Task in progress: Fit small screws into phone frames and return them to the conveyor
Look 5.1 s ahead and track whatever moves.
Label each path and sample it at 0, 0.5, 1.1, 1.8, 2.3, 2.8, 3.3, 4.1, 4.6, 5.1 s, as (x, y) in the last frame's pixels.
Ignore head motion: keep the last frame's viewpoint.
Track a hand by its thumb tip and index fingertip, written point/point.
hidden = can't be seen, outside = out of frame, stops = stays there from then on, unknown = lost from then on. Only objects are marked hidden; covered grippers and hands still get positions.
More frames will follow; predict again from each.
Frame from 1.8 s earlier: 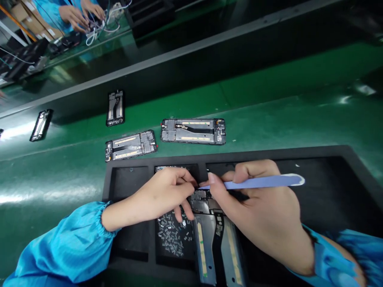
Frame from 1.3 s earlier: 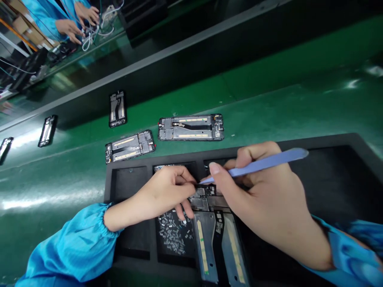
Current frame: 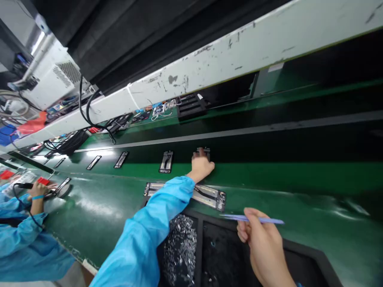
blue tweezers: (251, 218) (248, 217) (219, 233) (225, 222) (214, 221) (207, 241) (208, 250) (206, 252) (198, 249) (213, 233)
phone frame with black flex cable: (166, 162) (175, 196) (193, 271) (192, 278) (191, 272) (200, 266) (203, 275) outside outside outside
right hand: (240, 206)/(247, 212) (235, 203)/(240, 211) (210, 224)/(212, 231) (215, 212)/(217, 218) (203, 217)/(201, 218) (204, 235)/(199, 233) (211, 251)/(199, 242) (207, 249)/(198, 239) (200, 246)/(193, 238) (194, 227)/(205, 243)

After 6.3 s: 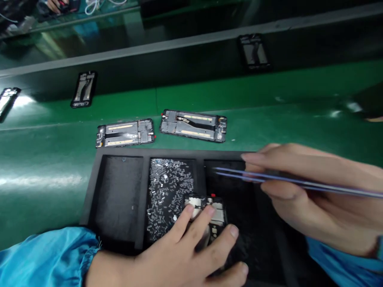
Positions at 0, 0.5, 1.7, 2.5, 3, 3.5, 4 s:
blue tweezers: (266, 208) (285, 195) (290, 196) (282, 204) (254, 193) (275, 186) (275, 198)
left hand: (219, 278)/(246, 265) (211, 261)/(248, 259) (182, 188)/(187, 191) (187, 197)/(193, 199) (186, 200)/(195, 200) (188, 192)/(188, 198) (190, 191)/(188, 198)

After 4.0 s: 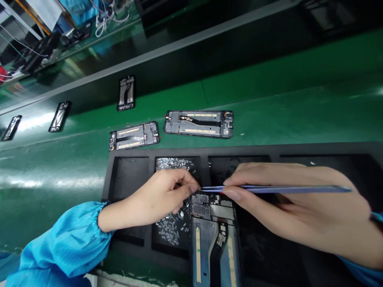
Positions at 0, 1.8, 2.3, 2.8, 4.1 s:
blue tweezers: (274, 190) hidden (324, 122) outside hidden
phone frame with black flex cable: (215, 243) (213, 235) (224, 272) hidden (231, 33)
phone frame with black flex cable: (126, 92) (126, 92) (126, 92) (126, 92) (207, 229)
left hand: (195, 187)/(194, 195) (197, 198)/(196, 201) (186, 194)/(189, 192) unknown

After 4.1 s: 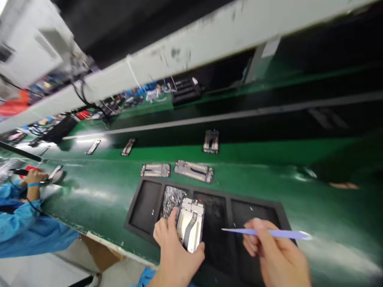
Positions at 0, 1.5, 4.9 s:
blue tweezers: (266, 233) (220, 191) (242, 210)
phone frame with black flex cable: (190, 226) (193, 238) (194, 232)
left hand: (192, 238)/(174, 205) (198, 209)/(197, 211) (199, 245)/(206, 233)
right hand: (254, 219)/(248, 229) (209, 190)/(206, 186) (227, 207)/(225, 207)

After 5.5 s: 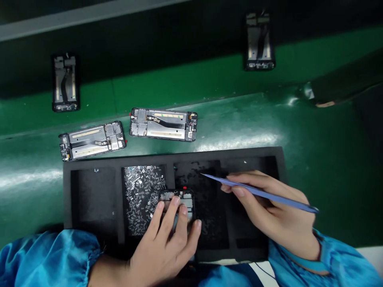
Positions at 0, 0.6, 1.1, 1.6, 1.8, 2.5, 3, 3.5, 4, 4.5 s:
blue tweezers: (260, 193) (255, 197) (247, 219) (265, 233) (263, 230) (257, 226) (211, 194) (212, 196) (215, 198) (215, 199)
phone frame with black flex cable: (178, 223) (176, 226) (179, 244) (179, 244) (179, 244) (179, 244) (177, 240) (177, 239) stops
left hand: (185, 237)/(196, 222) (192, 252)/(199, 234) (184, 233)/(198, 229) (183, 223)/(196, 221) (184, 222)/(194, 220) (178, 207)/(181, 199) (162, 195)/(165, 197) (163, 199)/(165, 196) stops
right hand: (229, 186)/(223, 181) (228, 193)/(224, 190) (248, 215)/(230, 212) (236, 224)/(230, 221) (236, 221)/(229, 219) (236, 213)/(228, 213) (196, 193)/(192, 199) (194, 195)/(192, 198) stops

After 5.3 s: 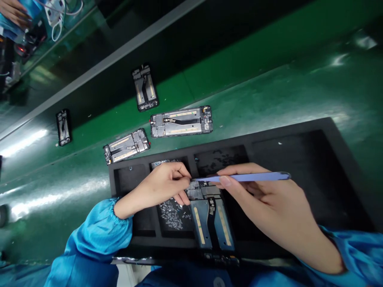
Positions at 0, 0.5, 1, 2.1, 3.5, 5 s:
blue tweezers: (242, 178) (245, 175) (301, 175) (330, 167) (268, 201) (256, 168)
phone frame with black flex cable: (212, 222) (214, 223) (128, 81) stops
phone frame with black flex cable: (144, 87) (144, 87) (144, 87) (115, 85) (210, 232) (206, 218)
left hand: (193, 186)/(190, 185) (197, 185)/(189, 183) (177, 212)/(166, 194) (138, 74)/(124, 70) (209, 198)/(206, 185) (241, 246)/(233, 223)
right hand: (219, 177)/(217, 180) (226, 175)/(222, 180) (278, 172)/(255, 171) (343, 162)/(292, 155) (251, 195)/(243, 194) (213, 171)/(213, 166)

